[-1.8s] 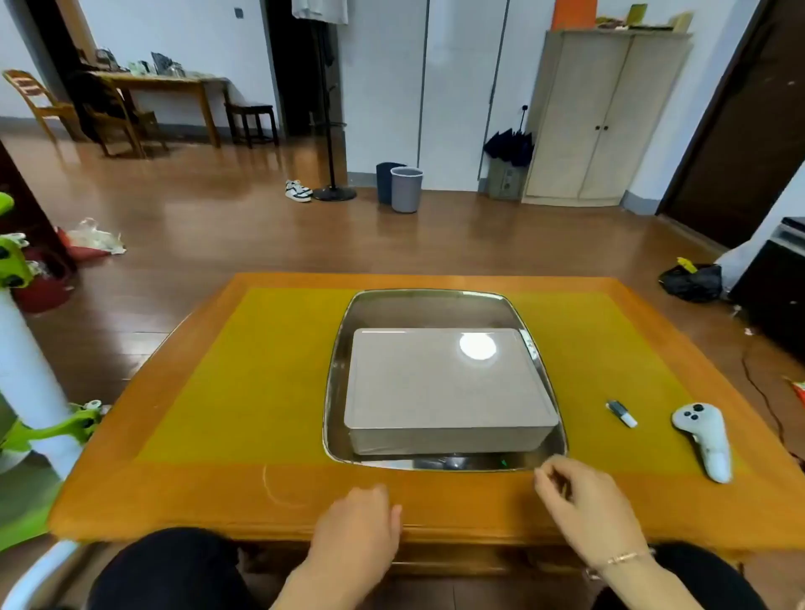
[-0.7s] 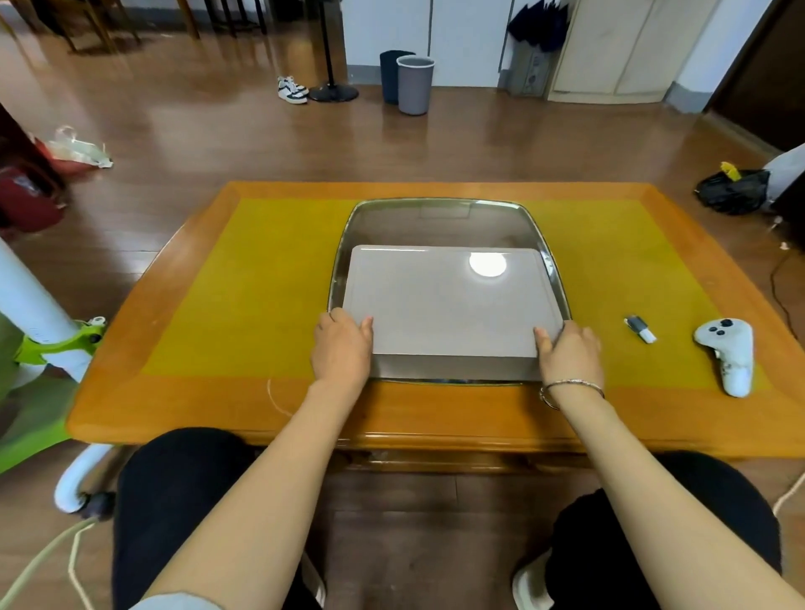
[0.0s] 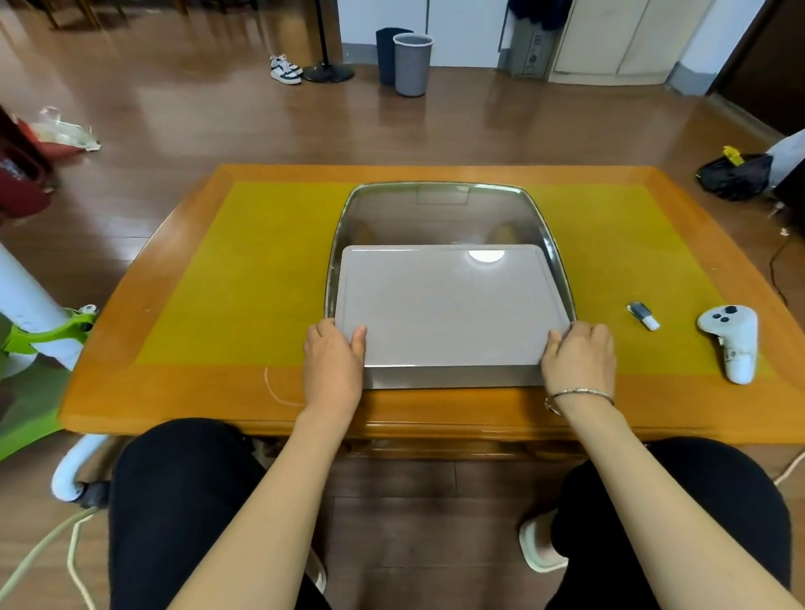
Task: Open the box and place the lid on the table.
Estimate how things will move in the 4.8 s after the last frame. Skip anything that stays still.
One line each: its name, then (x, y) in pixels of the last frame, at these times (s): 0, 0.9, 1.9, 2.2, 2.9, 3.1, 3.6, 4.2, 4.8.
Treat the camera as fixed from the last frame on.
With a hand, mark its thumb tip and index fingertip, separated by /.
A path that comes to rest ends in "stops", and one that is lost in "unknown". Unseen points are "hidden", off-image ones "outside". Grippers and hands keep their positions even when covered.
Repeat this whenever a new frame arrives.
gray box lid: (450, 302) (451, 307) (455, 301) (454, 272) (409, 167) (379, 200) (286, 196) (243, 268) (265, 309)
gray storage box: (453, 356) (450, 320) stops
left hand: (360, 325)/(333, 326) (358, 324)/(331, 325) (361, 315)/(331, 306) (350, 298)/(319, 281) (303, 79)/(339, 117) (323, 183)/(311, 161) (204, 227)/(206, 203) (158, 277)/(160, 266) (194, 318)/(189, 309)
right hand: (558, 331)/(574, 332) (559, 339)/(574, 341) (548, 319)/(572, 329) (542, 296)/(553, 293) (469, 218)/(458, 192) (439, 249)/(416, 229) (369, 260)/(375, 258) (297, 328)/(306, 294) (316, 329)/(341, 273)

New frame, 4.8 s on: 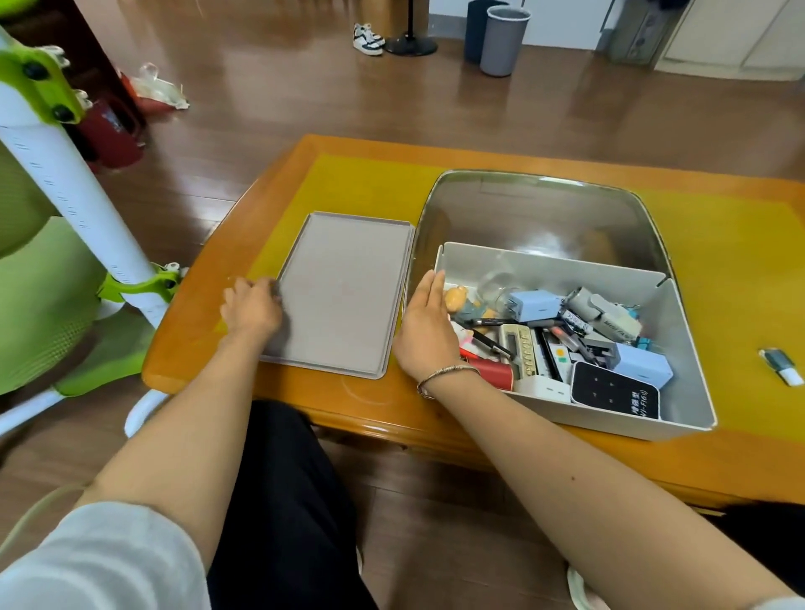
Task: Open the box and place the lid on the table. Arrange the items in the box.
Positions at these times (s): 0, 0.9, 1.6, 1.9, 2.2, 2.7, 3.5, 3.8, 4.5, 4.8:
gray box lid: (340, 292) (327, 266) stops
gray storage box: (562, 340) (562, 340) (562, 340) (562, 340) (558, 342) (540, 346) (513, 345) stops
small gray and white USB drive: (781, 366) (781, 366) (781, 366) (781, 366) (781, 366) (781, 366) (726, 355) (708, 363) (664, 316) (662, 316)
left hand: (274, 293)/(269, 283) (370, 309)/(366, 283) (366, 309)/(365, 286) (366, 312)/(361, 290) (432, 264)/(412, 262) (414, 317)/(408, 295) (402, 322)/(401, 273) (399, 322)/(400, 272) (574, 312)/(589, 283) (574, 324)/(585, 303)
right hand: (399, 326)/(433, 269) (500, 351)/(516, 325) (505, 352)/(523, 322) (544, 340)/(556, 310) (663, 346)/(681, 303) (665, 364)/(664, 355) (734, 375)/(737, 355) (704, 368)/(719, 350) (655, 323)/(656, 315) (655, 323)/(655, 314)

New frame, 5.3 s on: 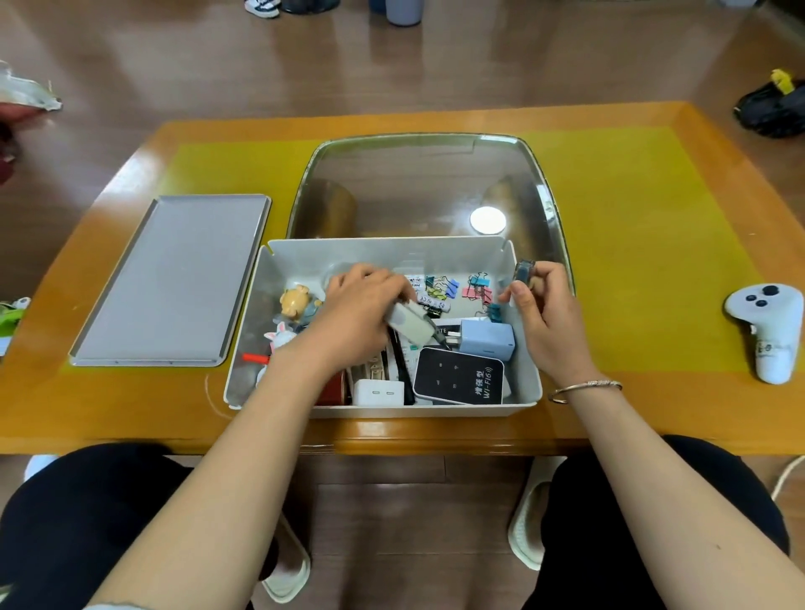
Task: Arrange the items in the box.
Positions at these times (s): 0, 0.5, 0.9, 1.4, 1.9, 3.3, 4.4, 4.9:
small gray and white USB drive: (523, 274) (523, 258) (517, 262) (519, 261) (519, 261) (517, 260) (462, 282) (474, 306)
pale gray stapler: (405, 319) (360, 330) stops
light blue charger: (487, 338) (487, 338) (487, 338) (487, 338) (487, 338) (429, 387) stops
bunch of colorful binder clips: (472, 291) (487, 294) (495, 305) (442, 295) hidden (432, 300) stops
left hand: (386, 315)/(416, 294) (497, 310)/(494, 271) (499, 314)/(490, 304) (443, 292)/(450, 276) (488, 341)/(480, 278) (496, 383)/(486, 333) (473, 267)/(465, 274) (476, 285)/(466, 270)
right hand: (514, 283)/(518, 276) (514, 264)/(522, 265) (510, 268)/(514, 266) (511, 269)/(514, 265) (511, 269)/(514, 265) (510, 267)/(513, 264) (519, 268)/(531, 248) (514, 271)/(511, 269)

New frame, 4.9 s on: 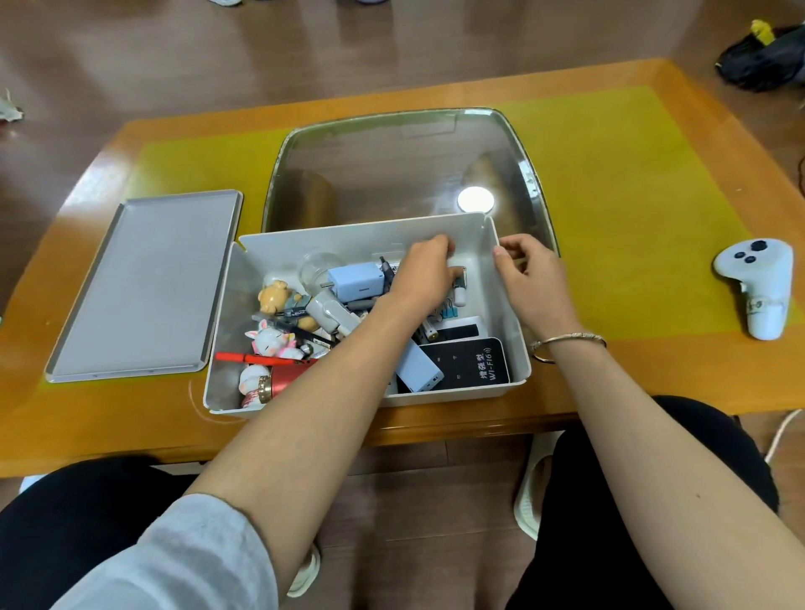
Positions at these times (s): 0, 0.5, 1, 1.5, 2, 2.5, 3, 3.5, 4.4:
small gray and white USB drive: (459, 287) (462, 277) (466, 273) stops
light blue charger: (356, 280) (356, 280) (356, 280) (356, 280) (356, 280) (356, 280) (356, 280) (356, 280) (325, 284)
left hand: (459, 265)/(448, 251) (466, 282)/(447, 269) (463, 308)/(459, 285) (495, 307)/(478, 268) (495, 315)/(477, 274) (496, 317)/(478, 273) (463, 298)/(456, 262) (302, 293)/(288, 274) (230, 317)/(216, 268)
right hand: (496, 247)/(493, 245) (497, 247)/(492, 247) (496, 244)/(492, 246) (498, 245)/(491, 249) (497, 246)/(491, 248) (497, 245)/(491, 251) (495, 246)/(496, 245) (406, 284)/(423, 274) (310, 302)/(321, 306)

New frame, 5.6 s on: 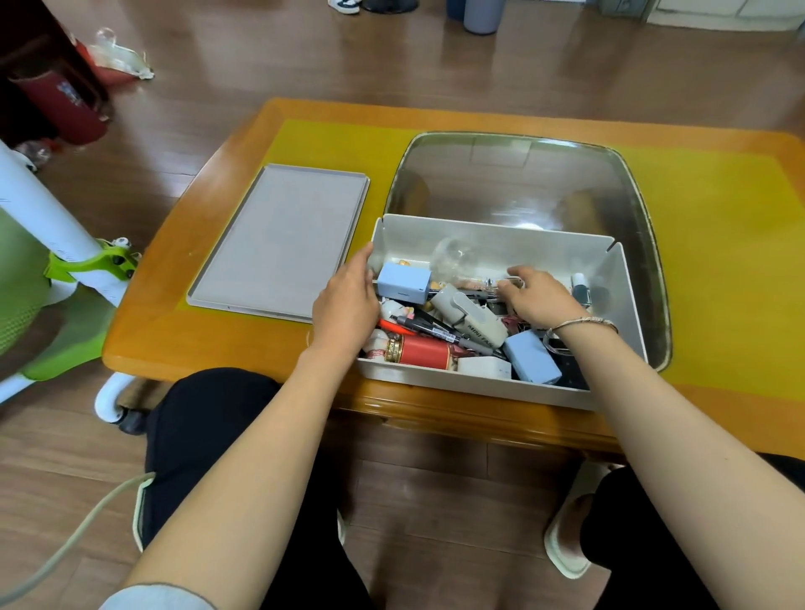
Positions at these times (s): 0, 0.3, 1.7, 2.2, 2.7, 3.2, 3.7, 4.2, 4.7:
white and pink rabbit figurine: (392, 309) (392, 309) (392, 309) (392, 309) (392, 306) (395, 308) (396, 287) (321, 284) (316, 275)
red pen: (399, 328) (399, 328) (399, 328) (382, 325) (379, 328) (376, 326) (421, 318) stops
left hand: (370, 273)/(366, 240) (368, 273)/(364, 239) (370, 289)/(372, 257) (369, 318)/(371, 313) (371, 316)/(371, 312) (373, 298)/(372, 298) (398, 306)/(383, 266) (334, 301)/(317, 276) (331, 283)/(310, 265)
right hand: (501, 284)/(505, 273) (468, 290)/(454, 288) (411, 294)/(403, 291) (406, 314)/(373, 299) (385, 317)/(390, 294) (391, 300)/(393, 304) (409, 275)/(405, 275) (385, 302)/(378, 300) (379, 325)/(383, 311)

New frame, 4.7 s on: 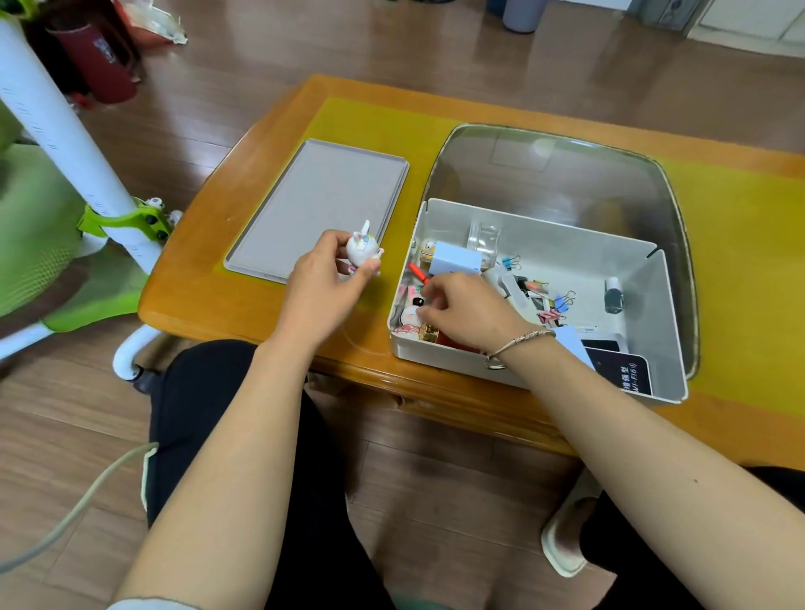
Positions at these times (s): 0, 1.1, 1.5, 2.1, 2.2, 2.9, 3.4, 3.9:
white and pink rabbit figurine: (361, 250) (376, 236) (443, 231) (452, 237) (452, 236) (467, 230) (564, 242) (560, 278)
white rabbit figurine with red trim: (413, 314) (464, 279) (594, 273) (523, 271) (523, 269) (521, 261) (630, 254) (623, 267)
left hand: (378, 259)/(357, 240) (387, 243)/(370, 223) (448, 247)/(442, 209) (462, 247)/(448, 226) (460, 246)/(447, 226) (475, 238)/(462, 220) (567, 253)/(557, 235) (567, 287)/(547, 276)
right hand: (418, 306)/(421, 294) (450, 272)/(467, 271) (588, 269)/(590, 265) (510, 266)/(521, 269) (509, 266)/(520, 270) (515, 254)/(523, 259) (612, 253)/(630, 244) (635, 255)/(632, 257)

